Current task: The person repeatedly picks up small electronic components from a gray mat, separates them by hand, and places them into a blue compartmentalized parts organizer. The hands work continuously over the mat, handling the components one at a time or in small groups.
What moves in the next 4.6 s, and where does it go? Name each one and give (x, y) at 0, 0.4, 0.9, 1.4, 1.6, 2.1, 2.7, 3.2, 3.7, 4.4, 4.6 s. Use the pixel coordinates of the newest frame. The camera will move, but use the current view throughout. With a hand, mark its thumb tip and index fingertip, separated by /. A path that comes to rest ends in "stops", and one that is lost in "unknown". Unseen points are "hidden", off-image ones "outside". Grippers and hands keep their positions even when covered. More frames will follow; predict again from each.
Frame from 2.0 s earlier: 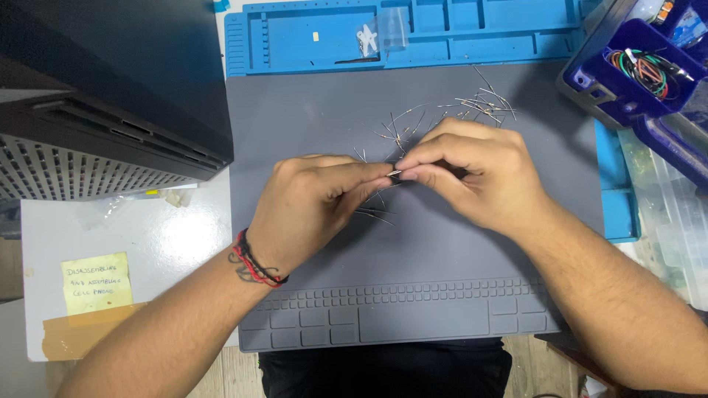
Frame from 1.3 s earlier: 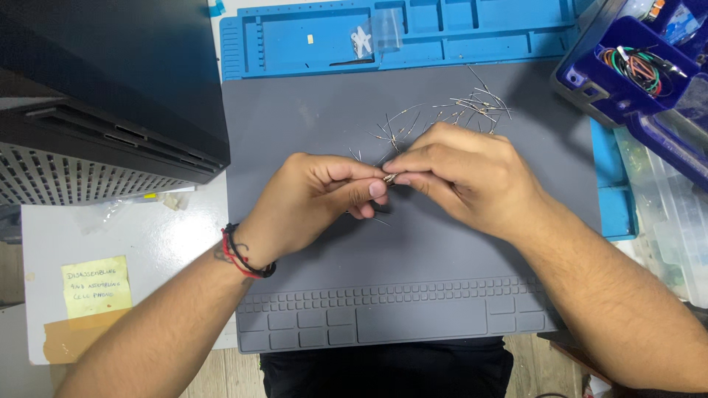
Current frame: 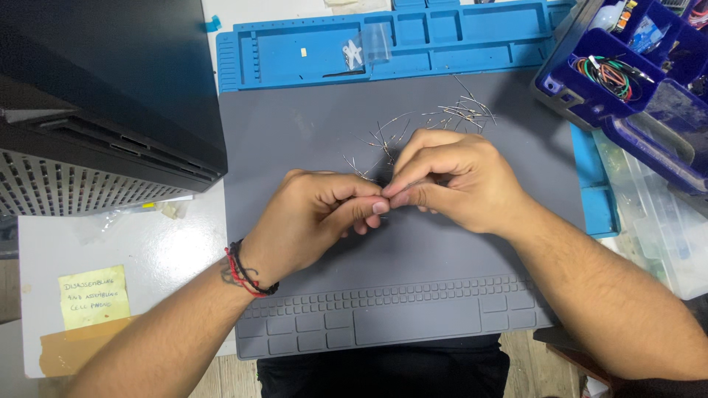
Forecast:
small bunch of resistors: (386, 196) (387, 190) (390, 182) (696, 77) outside outside outside outside outside hidden hidden
small bunch of resistors: hidden hidden hidden (437, 174) (437, 174) (437, 174) (437, 174) (437, 174) (437, 174) (407, 179) (408, 173)
left hand: (385, 205)/(388, 215) (381, 202)/(392, 212) (383, 194)/(387, 210) (375, 189)/(392, 188) (382, 196)/(392, 194) (381, 204)/(387, 201) (382, 208)/(385, 207) (381, 207)/(384, 206) (370, 175)/(365, 174) (384, 228)/(369, 180) (386, 201)/(374, 161)
right hand: (393, 194)/(388, 192) (394, 181)/(392, 181) (389, 195)/(383, 175) (574, 96)/(583, 83) outside outside outside outside outside (416, 183)/(421, 177) (417, 177)/(425, 176)

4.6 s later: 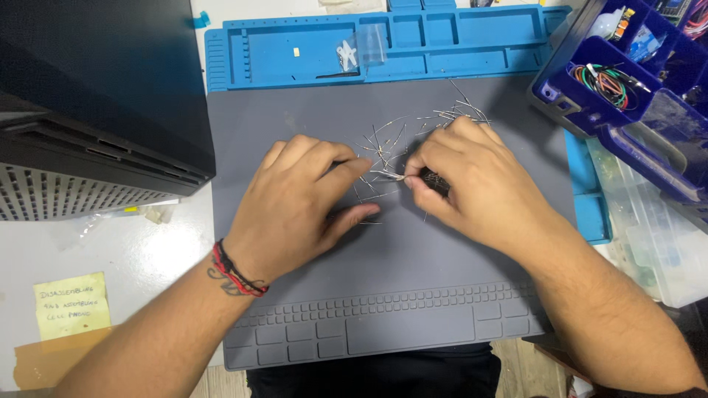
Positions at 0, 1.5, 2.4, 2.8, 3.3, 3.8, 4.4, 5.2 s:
small bunch of resistors: (400, 178) (375, 179) (377, 178) (376, 184) (377, 172) (379, 194) outside outside
left hand: (378, 207)/(367, 165) (362, 185)/(368, 187) (369, 190)/(370, 164) (336, 179)/(366, 181) (364, 184)/(370, 184) (382, 210)/(382, 220) (363, 188)/(363, 222) (377, 215)/(366, 202)
right hand: (410, 182)/(418, 181) (386, 177)/(380, 171) (388, 178)/(384, 174) (385, 184)/(379, 182) (386, 201)/(388, 150) (382, 189)/(382, 191) outside outside

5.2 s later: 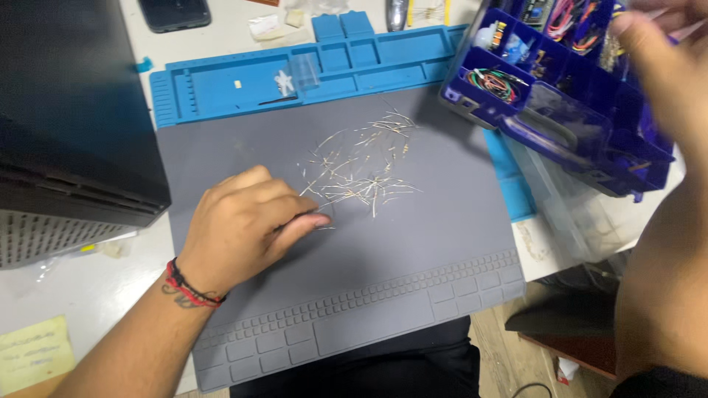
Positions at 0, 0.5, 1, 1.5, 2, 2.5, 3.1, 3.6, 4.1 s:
small bunch of resistors: (352, 191) (352, 191) (352, 191) (316, 197) (334, 216) (326, 204) (332, 202) (329, 200) (327, 198)
left hand: (323, 219)/(313, 209) (284, 180)/(280, 146) (287, 243)/(295, 178) (271, 214)/(273, 208) (307, 211)/(304, 209) (315, 204)/(313, 195) (290, 202)/(317, 198) (312, 199)/(316, 197) (318, 206)/(322, 201)
right hand: (624, 21)/(642, 4) (385, 147)/(380, 109) (319, 185)/(306, 166) (301, 185)/(282, 186) (322, 219)/(335, 213) (323, 200)/(321, 200) (328, 195)/(325, 198) (329, 196)/(333, 198) (328, 195)/(324, 188)

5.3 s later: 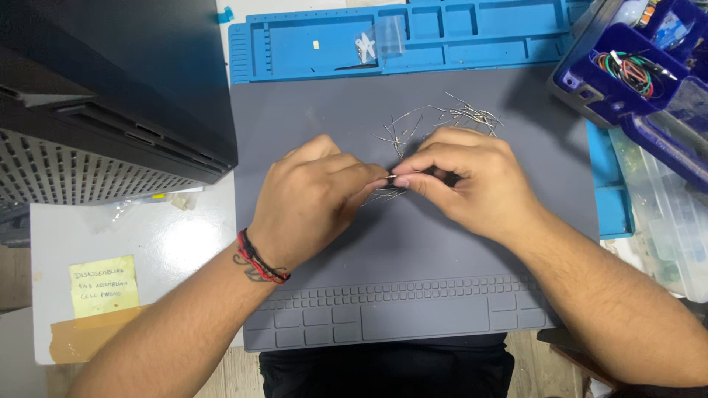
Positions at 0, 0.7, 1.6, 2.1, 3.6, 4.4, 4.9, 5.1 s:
small bunch of resistors: (391, 179) (398, 186) (398, 186) (398, 186) (388, 189) (377, 195) (371, 195) (377, 188)
left hand: (380, 174)/(381, 179) (357, 161)/(268, 91) (375, 186)/(343, 191) (360, 164)/(337, 177) (376, 181)/(373, 189) (330, 173)/(343, 167) (366, 206)/(356, 188) (386, 206)/(362, 185)
right hand: (396, 177)/(397, 173) (422, 159)/(561, 57) (477, 178)/(443, 206) (400, 188)/(403, 182) (392, 177)/(397, 182) (380, 204)/(368, 177) (386, 185)/(389, 188) (390, 181)/(385, 181)

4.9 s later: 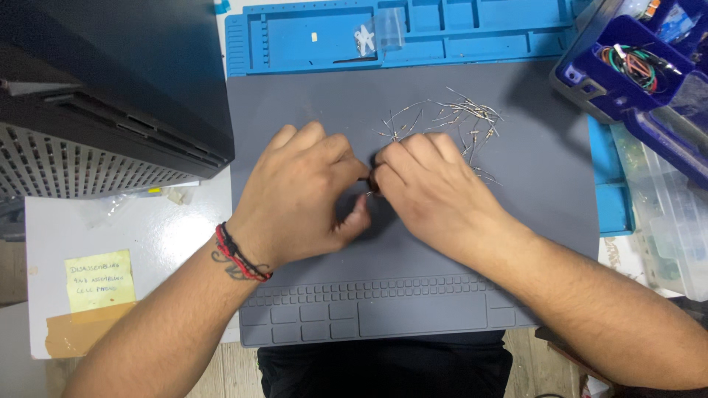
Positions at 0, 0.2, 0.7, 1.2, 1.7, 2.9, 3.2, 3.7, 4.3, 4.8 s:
small bunch of resistors: (372, 188) (377, 181) (392, 160) (397, 163) (380, 161) (395, 174) (385, 169) (374, 165) (389, 163) (394, 185)
left hand: (367, 200)/(357, 182) (386, 201)/(363, 179) (387, 170)/(389, 158) (391, 180)/(396, 165) (373, 155)/(373, 153) (392, 184)/(399, 185) (388, 177)/(399, 159) (383, 162)/(390, 169) (386, 177)/(397, 166) (393, 193)/(396, 194)
right hand: (387, 180)/(390, 183) (391, 176)/(386, 176) (400, 159)/(397, 164) (396, 168)/(407, 151) (383, 182)/(382, 159) (394, 180)/(399, 142) (398, 152)/(385, 131) (371, 220)/(375, 122) (390, 180)/(383, 129) (399, 182)/(394, 184)

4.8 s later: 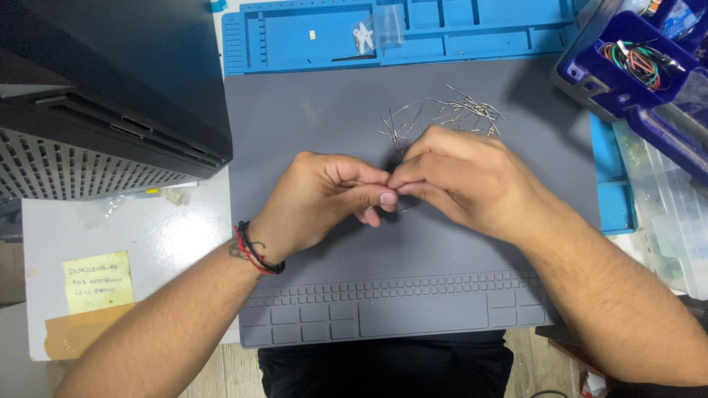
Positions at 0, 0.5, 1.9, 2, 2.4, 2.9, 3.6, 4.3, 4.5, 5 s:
small bunch of resistors: (393, 188) (394, 173) (395, 162) (397, 160) (400, 169) (584, 102) outside outside stops
left hand: (392, 195)/(395, 196) (388, 187)/(396, 168) (379, 173)/(384, 168) (385, 172)/(391, 177) (393, 178)/(395, 193) (371, 162)/(384, 166) (375, 164)/(377, 180) (377, 167)/(375, 182) (377, 167)/(373, 183) (402, 210)/(385, 211)
right hand: (398, 184)/(393, 186) (409, 161)/(408, 166) (405, 164)/(406, 151) (400, 173)/(401, 142) (400, 167)/(394, 159) outside outside outside outside (440, 222)/(437, 209)

